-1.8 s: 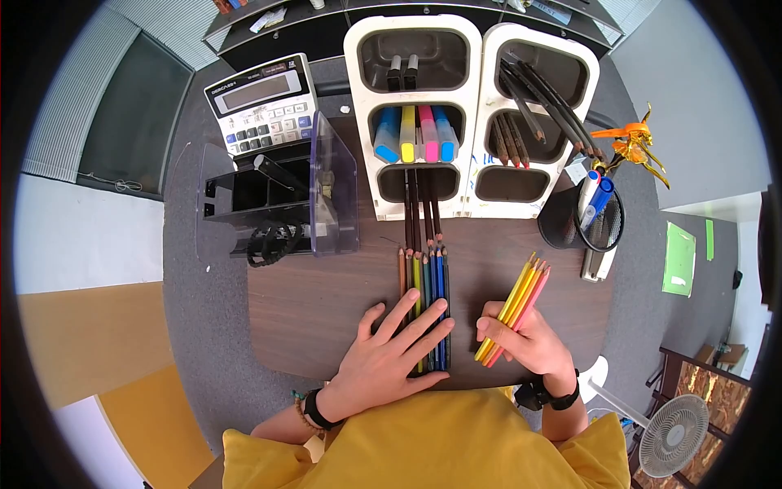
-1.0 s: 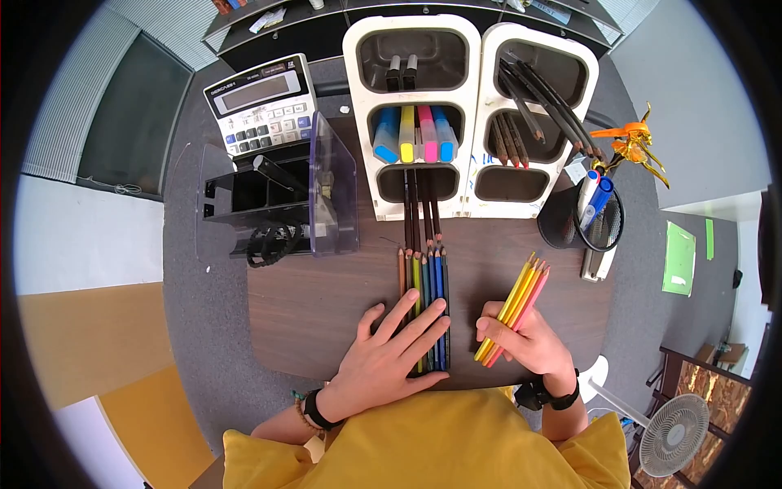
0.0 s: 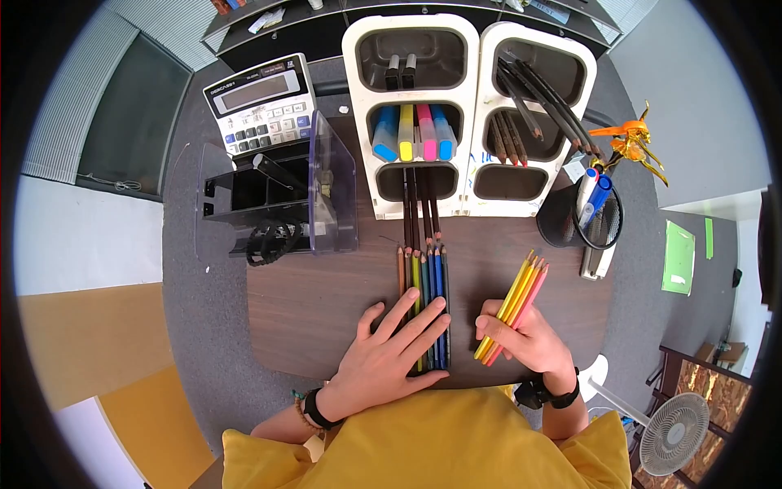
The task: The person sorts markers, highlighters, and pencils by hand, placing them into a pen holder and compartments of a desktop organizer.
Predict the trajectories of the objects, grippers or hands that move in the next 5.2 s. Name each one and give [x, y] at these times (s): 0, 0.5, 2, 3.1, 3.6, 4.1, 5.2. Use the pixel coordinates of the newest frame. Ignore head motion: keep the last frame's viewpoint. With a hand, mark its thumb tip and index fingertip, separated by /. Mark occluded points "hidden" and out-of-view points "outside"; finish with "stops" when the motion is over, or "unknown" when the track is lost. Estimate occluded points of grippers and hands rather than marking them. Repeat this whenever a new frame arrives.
bunch of yellow, orange and pink pencils: [512, 308] [512, 308] [512, 312] [500, 349] [494, 340] [509, 339] [502, 327]
bunch of blue and teal pencils: [435, 308] [435, 310] [432, 378] [451, 371] [455, 374] [467, 368] [420, 318]
right hand: [480, 322]/[483, 335] [480, 320]/[485, 336] [481, 320]/[487, 339] [464, 351]/[467, 373] [459, 347]/[471, 369] [472, 341]/[467, 361] [472, 329]/[461, 319]

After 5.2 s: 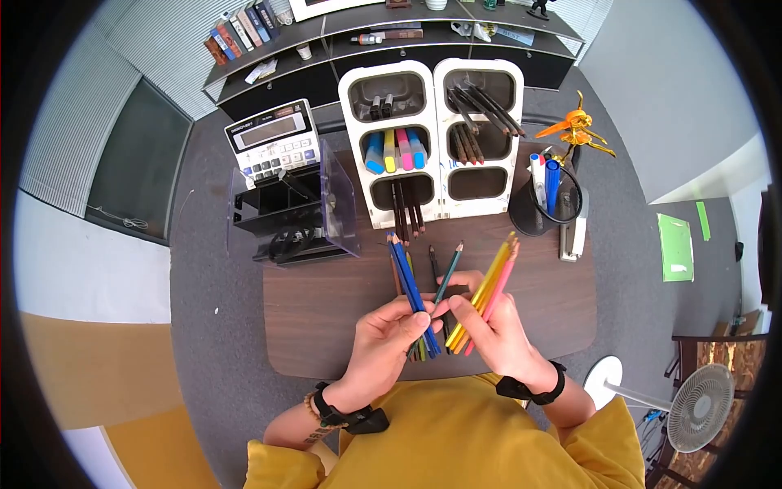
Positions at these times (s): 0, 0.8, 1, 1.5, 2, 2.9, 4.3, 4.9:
bunch of yellow, orange and pink pencils: [485, 295] [483, 292] [476, 292] [467, 298] [464, 298] [464, 302] [475, 290] [468, 233]
bunch of blue and teal pencils: [414, 296] [433, 298] [443, 306] [439, 301] [441, 302] [440, 295] [455, 284] [444, 230]
left hand: [421, 315]/[433, 304] [430, 319]/[439, 308] [441, 328]/[448, 320] [441, 324]/[447, 311] [442, 325]/[446, 312] [443, 324]/[428, 301] [458, 339]/[462, 324] [469, 291]/[467, 242]
right hand: [458, 298]/[449, 294] [454, 299]/[434, 294] [449, 300]/[429, 295] [442, 310]/[423, 306] [438, 305]/[416, 302] [443, 302]/[417, 295] [444, 297]/[425, 298] [435, 259]/[420, 264]

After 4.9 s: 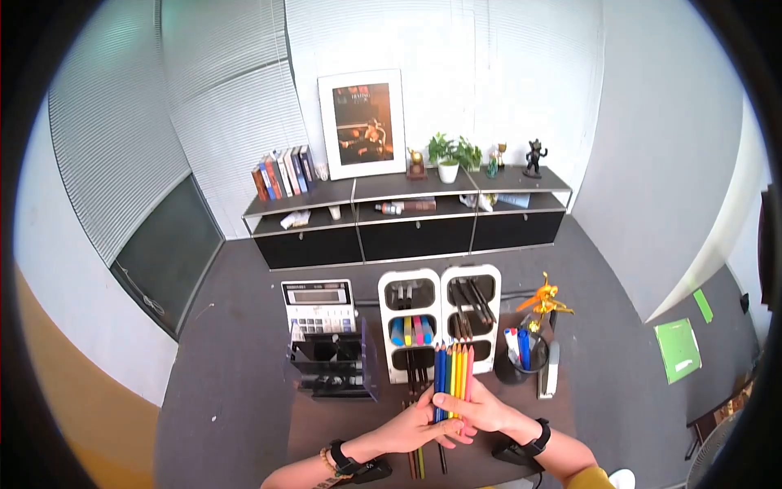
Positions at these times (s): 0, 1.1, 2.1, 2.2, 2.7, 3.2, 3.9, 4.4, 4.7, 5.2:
bunch of yellow, orange and pink pencils: [458, 384] [440, 390] [444, 387] [444, 389] [450, 387] [448, 390] [448, 388] [442, 390] stops
bunch of blue and teal pencils: [442, 383] [421, 388] [425, 385] [426, 386] [431, 385] [429, 387] [428, 386] [424, 391] stops
left hand: [458, 422]/[459, 391] [441, 429]/[456, 435] [438, 419]/[449, 421] [440, 421]/[449, 423] [439, 425]/[448, 431] [440, 425]/[449, 431] [443, 428]/[453, 429] [442, 432]/[452, 424] [443, 431]/[454, 425] [442, 426]/[451, 418]
right hand: [435, 400]/[425, 404] [405, 382]/[401, 390] [413, 380]/[411, 388] [414, 382]/[412, 389] [416, 377]/[417, 386] [415, 382]/[423, 392] [414, 379]/[424, 392] [411, 392]/[411, 395] [406, 392]/[409, 394] [412, 396]/[416, 399]

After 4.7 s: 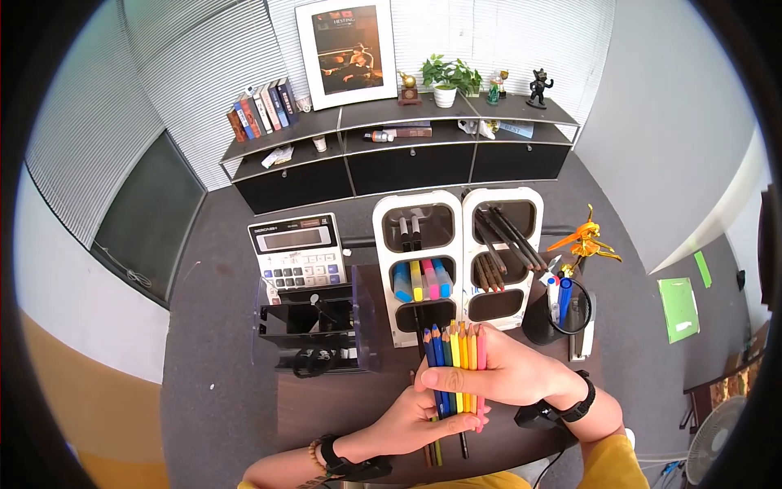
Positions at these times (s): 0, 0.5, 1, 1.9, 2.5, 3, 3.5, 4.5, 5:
bunch of yellow, orange and pink pencils: [468, 369] [470, 374] [502, 341] [487, 349] [489, 348] [488, 350] [488, 350] [462, 365] [463, 369]
bunch of blue and teal pencils: [441, 372] [444, 376] [474, 338] [460, 347] [462, 344] [460, 347] [461, 347] [438, 366] [438, 369]
left hand: [470, 421]/[482, 409] [467, 412]/[477, 399] [465, 411]/[473, 395] [465, 408]/[470, 396] [463, 394]/[460, 414] [461, 392]/[457, 416] [463, 395]/[460, 413] [469, 422]/[488, 408] [471, 422]/[487, 414]
right hand: [424, 382]/[426, 379] [432, 387]/[436, 386] [464, 332]/[458, 337] [444, 344]/[456, 351] [446, 340]/[456, 348] [446, 349]/[443, 345] [445, 348]/[441, 346] [424, 378]/[430, 378] [424, 380]/[428, 377]

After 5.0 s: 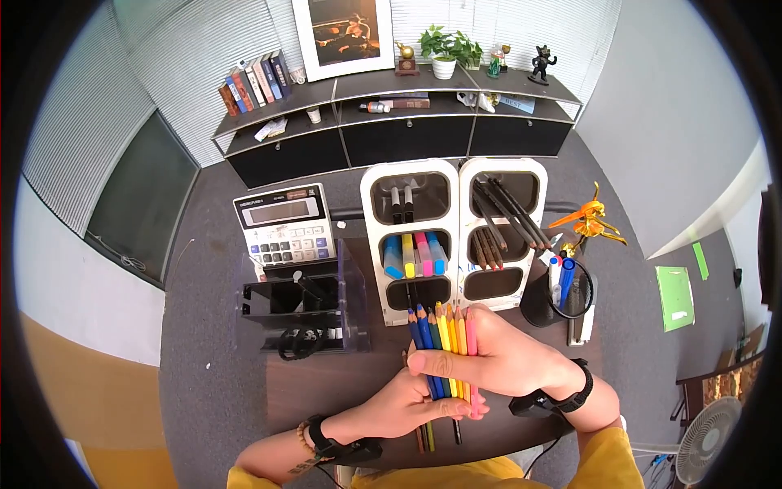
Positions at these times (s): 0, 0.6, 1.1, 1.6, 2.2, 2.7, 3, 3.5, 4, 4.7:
bunch of yellow, orange and pink pencils: [457, 353] [581, 401] [523, 416] [515, 421] [499, 424] [497, 419] [497, 424] [493, 422] [487, 419] [496, 409]
bunch of blue and teal pencils: [430, 353] [556, 398] [505, 415] [498, 421] [482, 423] [480, 417] [479, 420] [475, 421] [470, 419] [480, 408]
black pencil: [453, 401] [453, 401] [451, 390] [453, 420] [468, 419] [467, 415] [465, 418] [463, 421] [460, 419] [474, 407]
left hand: [464, 410]/[481, 401] [424, 447]/[435, 421] [455, 466]/[466, 437] [445, 483]/[462, 465] outside/[468, 479] [450, 488]/[467, 479] [454, 488]/[474, 479] outside/[478, 480] outside/[477, 479] [416, 468]/[434, 452]
right hand: [414, 367]/[419, 362] [548, 402]/[536, 404] [503, 398]/[494, 414] [495, 402]/[492, 408] [470, 410]/[467, 399] [469, 408]/[468, 393] [468, 406]/[465, 405] [464, 414]/[459, 413] [464, 409]/[454, 421] [478, 384]/[470, 399]

